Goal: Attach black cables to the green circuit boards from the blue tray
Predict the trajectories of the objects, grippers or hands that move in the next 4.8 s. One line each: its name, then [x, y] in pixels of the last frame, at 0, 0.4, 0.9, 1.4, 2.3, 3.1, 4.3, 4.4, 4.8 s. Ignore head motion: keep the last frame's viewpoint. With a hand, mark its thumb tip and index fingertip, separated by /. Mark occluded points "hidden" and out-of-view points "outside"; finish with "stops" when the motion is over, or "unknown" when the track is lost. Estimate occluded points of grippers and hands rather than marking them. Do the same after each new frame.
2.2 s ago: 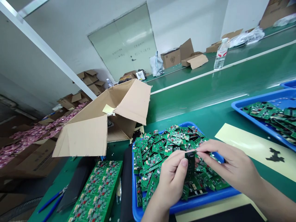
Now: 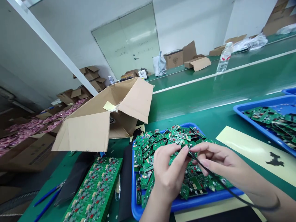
small green circuit board: [189, 155] [190, 155] [191, 155] [193, 157] [191, 157] [190, 163] outside outside outside
thin black cable strip: [227, 187] [234, 186] [218, 187] [226, 185] [207, 163] [214, 163] hidden hidden hidden
left hand: [184, 157]/[188, 149] [190, 159]/[189, 146] [190, 158]/[189, 146] [196, 163]/[193, 148] [189, 159]/[194, 157] [181, 159]/[180, 162] [175, 148]/[176, 143] [175, 147]/[177, 143] [177, 148]/[180, 145]
right hand: [198, 158]/[189, 154] [206, 163]/[192, 155] [201, 154]/[194, 157] [194, 159]/[198, 166] [194, 158]/[191, 163] [197, 164]/[198, 158] outside outside outside

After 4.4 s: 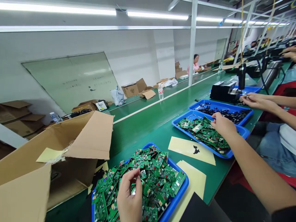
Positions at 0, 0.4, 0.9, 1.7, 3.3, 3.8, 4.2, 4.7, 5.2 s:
small green circuit board: [214, 122] [209, 120] [196, 126] hidden hidden hidden hidden hidden hidden
thin black cable strip: hidden hidden hidden hidden hidden hidden hidden [166, 155] [158, 152]
right hand: [207, 120]/[210, 119] [202, 123]/[203, 120] [193, 128]/[193, 125] [208, 129]/[209, 129] [229, 140]/[229, 141] unknown

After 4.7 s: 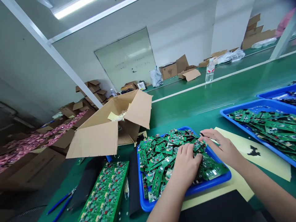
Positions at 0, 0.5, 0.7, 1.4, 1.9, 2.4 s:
small green circuit board: hidden [181, 146] [179, 149] [186, 157] [188, 159] [188, 159]
thin black cable strip: [206, 137] [198, 132] [197, 138] [196, 148] hidden hidden
left hand: [198, 159]/[204, 157] [184, 146]/[185, 149] [185, 148]/[178, 144] [189, 149]/[186, 151] [185, 152]/[187, 148] [187, 150]/[187, 149]
right hand: [205, 137]/[201, 135] [192, 131]/[188, 128] [193, 138]/[187, 134] [192, 149]/[191, 151] [192, 150]/[189, 152] [192, 150]/[187, 151]

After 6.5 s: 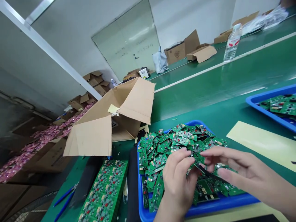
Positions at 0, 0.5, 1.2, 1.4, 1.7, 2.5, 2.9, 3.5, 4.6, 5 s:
small green circuit board: [197, 166] [201, 169] [202, 169] [202, 170] [206, 175] [201, 168] [198, 166] [201, 164] [195, 158] [192, 157]
thin black cable strip: [214, 176] [230, 188] [209, 171] [209, 171] [215, 169] [212, 162] hidden hidden hidden hidden
left hand: [193, 165]/[197, 163] [199, 171]/[203, 167] [202, 170]/[196, 164] [205, 172]/[199, 164] [216, 180]/[203, 169] [198, 164]/[211, 163] [195, 160]/[207, 159] [196, 161]/[210, 166] [198, 164]/[195, 149] [196, 163]/[191, 147]
right hand: [216, 170]/[200, 157] [225, 163]/[208, 153] [207, 171]/[206, 168] [206, 170]/[205, 169] [208, 171]/[206, 173] [216, 162]/[211, 166] [213, 166]/[212, 174] [214, 159]/[213, 165] [211, 160]/[206, 158] [212, 165]/[199, 167]

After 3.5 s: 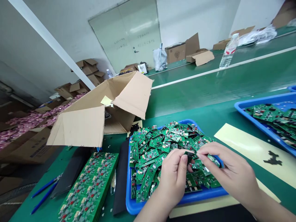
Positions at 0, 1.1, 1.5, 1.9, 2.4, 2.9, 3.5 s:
small green circuit board: [190, 158] [185, 153] [182, 151] [191, 157] [191, 159] [194, 165] [189, 162]
thin black cable strip: hidden hidden hidden [199, 164] [199, 167] [200, 162] [206, 166]
left hand: [185, 155]/[197, 160] [187, 158]/[186, 144] [185, 157]/[182, 142] [189, 160]/[190, 151] [186, 162]/[190, 154] [195, 168]/[194, 156] [188, 165]/[194, 156]
right hand: [202, 154]/[200, 159] [199, 155]/[194, 153] [199, 159]/[187, 160] [198, 159]/[187, 152] [205, 169]/[194, 157] [195, 163]/[192, 162] [197, 162]/[193, 167]

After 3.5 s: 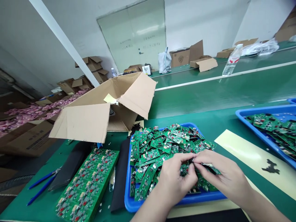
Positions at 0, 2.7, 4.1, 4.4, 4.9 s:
small green circuit board: hidden [137, 149] [185, 158] stops
thin black cable strip: [207, 167] hidden hidden hidden [201, 152]
left hand: [190, 165]/[196, 157] [135, 138]/[139, 139] [191, 148]/[187, 149] [193, 151]/[194, 153] [189, 151]/[190, 153]
right hand: [199, 163]/[194, 168] [224, 139]/[216, 137] [196, 149]/[184, 141] [196, 146]/[185, 135] [195, 150]/[189, 135]

